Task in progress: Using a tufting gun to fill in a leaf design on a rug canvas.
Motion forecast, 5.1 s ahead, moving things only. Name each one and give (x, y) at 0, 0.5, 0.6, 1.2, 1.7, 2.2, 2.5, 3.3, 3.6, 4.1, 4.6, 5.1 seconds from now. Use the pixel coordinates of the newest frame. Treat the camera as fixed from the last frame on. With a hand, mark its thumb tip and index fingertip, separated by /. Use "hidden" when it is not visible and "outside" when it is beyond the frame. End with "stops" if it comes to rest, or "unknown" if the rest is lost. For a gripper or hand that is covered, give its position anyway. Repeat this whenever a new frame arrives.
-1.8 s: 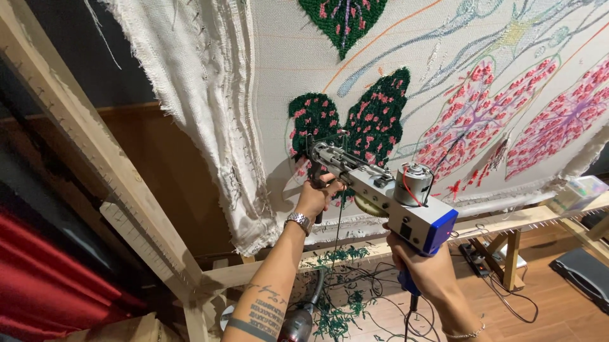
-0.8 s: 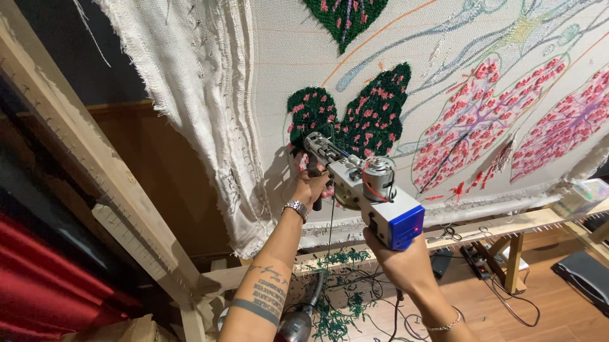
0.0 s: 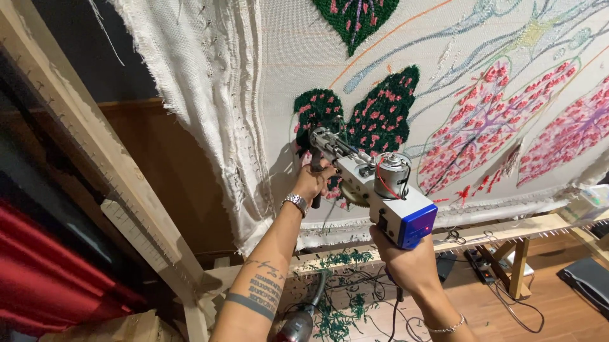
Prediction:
silver and blue tufting gun: (376, 190) (415, 192) (417, 193) (410, 191) (399, 185) (383, 179) (385, 178) (428, 196) (426, 197) (434, 205) (431, 213) (417, 207)
left hand: (335, 168)/(334, 171) (358, 185)/(364, 188) (359, 185)/(365, 188) (360, 190)/(363, 194) (356, 190)/(357, 192) (349, 173)/(350, 173) (348, 171)/(347, 169) (365, 181)/(372, 185) (360, 188)/(363, 191) (308, 144)/(308, 142) (297, 148)/(296, 148) (351, 200)/(357, 195)
right hand: (374, 231)/(380, 218) (419, 241)/(417, 229) (421, 239)/(420, 226) (420, 234)/(418, 228) (407, 226)/(401, 214) (385, 220)/(385, 221) (383, 219)/(383, 220) (435, 241)/(427, 229) (430, 247)/(425, 236) (438, 253)/(431, 237) (437, 262)/(431, 244) (429, 257)/(418, 242)

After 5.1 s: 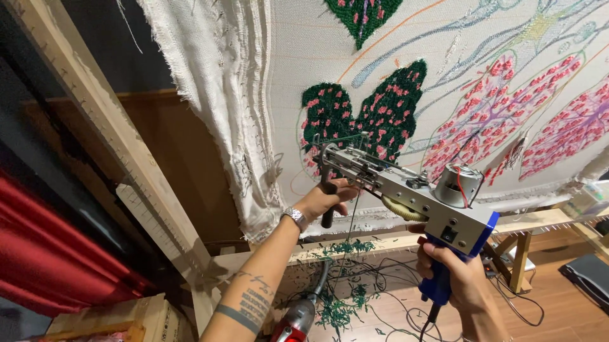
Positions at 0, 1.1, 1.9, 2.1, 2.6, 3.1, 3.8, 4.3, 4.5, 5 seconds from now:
silver and blue tufting gun: (419, 199) (402, 177) (389, 182) (381, 181) (355, 184) (360, 179) (365, 179) (372, 174) (375, 172) (374, 169)
left hand: (354, 191)/(360, 187) (346, 168)/(343, 173) (344, 176)/(339, 179) (342, 175)/(336, 178) (325, 173)/(321, 171) (320, 166)/(319, 164) (324, 164)/(322, 161) (329, 160)/(323, 157) (330, 157)/(325, 156) (327, 153)/(324, 155)
right hand: (429, 247)/(418, 233) (408, 222)/(400, 208) (392, 226)/(388, 216) (382, 224)/(383, 217) (352, 228)/(356, 220) (354, 221)/(356, 212) (355, 221)/(354, 213) (363, 217)/(361, 213) (366, 216)/(362, 211) (368, 214)/(363, 209)

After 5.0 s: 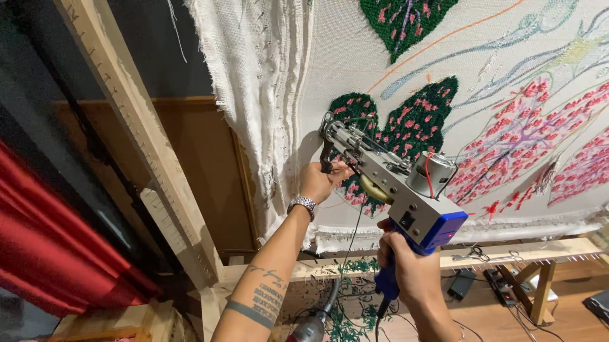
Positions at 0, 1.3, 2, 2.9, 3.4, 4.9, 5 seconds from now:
silver and blue tufting gun: (395, 187) (414, 181) (434, 193) (424, 209) (411, 208) (432, 204) (438, 207)
left hand: (346, 168)/(343, 170) (355, 165)/(352, 165) (380, 176)/(382, 177) (374, 197)/(376, 202) (364, 192)/(366, 197) (372, 194)/(379, 189) (377, 195)/(383, 195)
right hand: (390, 233)/(384, 227) (406, 230)/(399, 223) (438, 247)/(436, 227) (437, 261)/(433, 246) (420, 256)/(418, 242) (438, 260)/(435, 243) (445, 263)/(437, 242)

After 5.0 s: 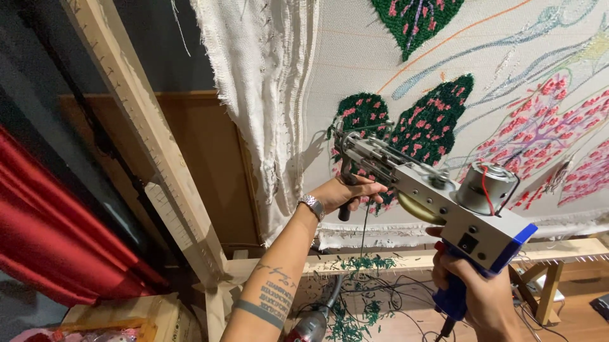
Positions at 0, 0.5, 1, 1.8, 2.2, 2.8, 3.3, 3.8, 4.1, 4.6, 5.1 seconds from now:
silver and blue tufting gun: (438, 201) (442, 208) (419, 204) (396, 199) (400, 194) (424, 199) (452, 210) (452, 212) (447, 214) (442, 214) (439, 216)
left hand: (376, 189)/(383, 189) (384, 197)/(382, 198) (376, 194)/(373, 202) (356, 180)/(355, 185) (358, 178)/(359, 182) (372, 182)/(366, 187) (391, 187)/(391, 190) (326, 136)/(319, 128) (320, 132)/(319, 131) (329, 136)/(317, 129) (329, 144)/(318, 141)
right hand: (444, 258)/(436, 236) (453, 265)/(445, 245) (429, 257)/(424, 242) (400, 248)/(398, 236) (402, 246)/(401, 234) (430, 256)/(423, 237) (460, 269)/(444, 243) (461, 271)/(449, 244) (456, 274)/(446, 249) (452, 274)/(438, 247) (450, 276)/(439, 250)

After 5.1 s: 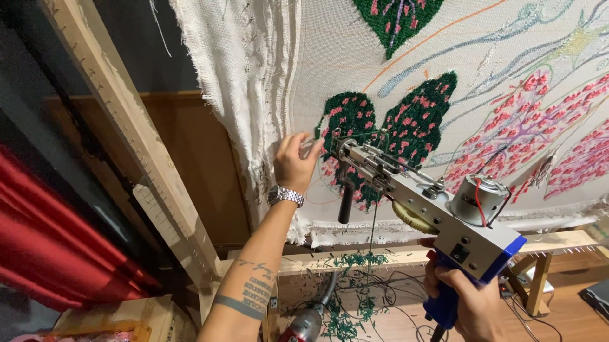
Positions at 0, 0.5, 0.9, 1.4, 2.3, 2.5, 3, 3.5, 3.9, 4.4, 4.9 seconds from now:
silver and blue tufting gun: (430, 211) (429, 212) (428, 214) (428, 212) (422, 205) (421, 203) (413, 197) (386, 190) (384, 189) (393, 185) (414, 193)
left hand: (319, 140)/(309, 138) (328, 163)/(324, 165) (317, 145)/(312, 140) (318, 153)/(317, 152) (369, 200)/(368, 201) (371, 202)/(369, 204) (368, 194)/(367, 192) (353, 179)/(348, 176) (350, 179)/(346, 173) (346, 175)/(345, 168) (363, 181)/(368, 177)
right hand: (441, 271)/(430, 245) (439, 272)/(427, 247) (438, 272)/(428, 247) (440, 272)/(429, 247) (437, 262)/(420, 237) (435, 259)/(419, 235) (425, 251)/(412, 230) (391, 239)/(391, 228) (389, 239)/(390, 226) (393, 238)/(393, 227) (422, 250)/(421, 230)

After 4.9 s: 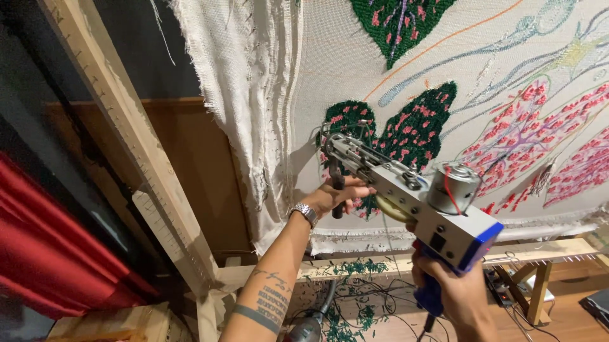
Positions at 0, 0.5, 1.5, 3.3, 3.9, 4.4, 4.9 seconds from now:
silver and blue tufting gun: (414, 201) (433, 204) (462, 178) (357, 152) (392, 135) (445, 175) (458, 186)
left hand: (363, 189)/(368, 185) (383, 192)/(383, 186) (390, 177)/(396, 168) (284, 169)/(295, 169) (303, 166)/(312, 160) (348, 198)/(358, 195) (371, 189)/(374, 192)
right hand: (422, 259)/(420, 239) (441, 266)/(435, 238) (485, 249)/(459, 211) outside (438, 195)/(410, 181) (461, 207)/(443, 212) (471, 220)/(456, 228)

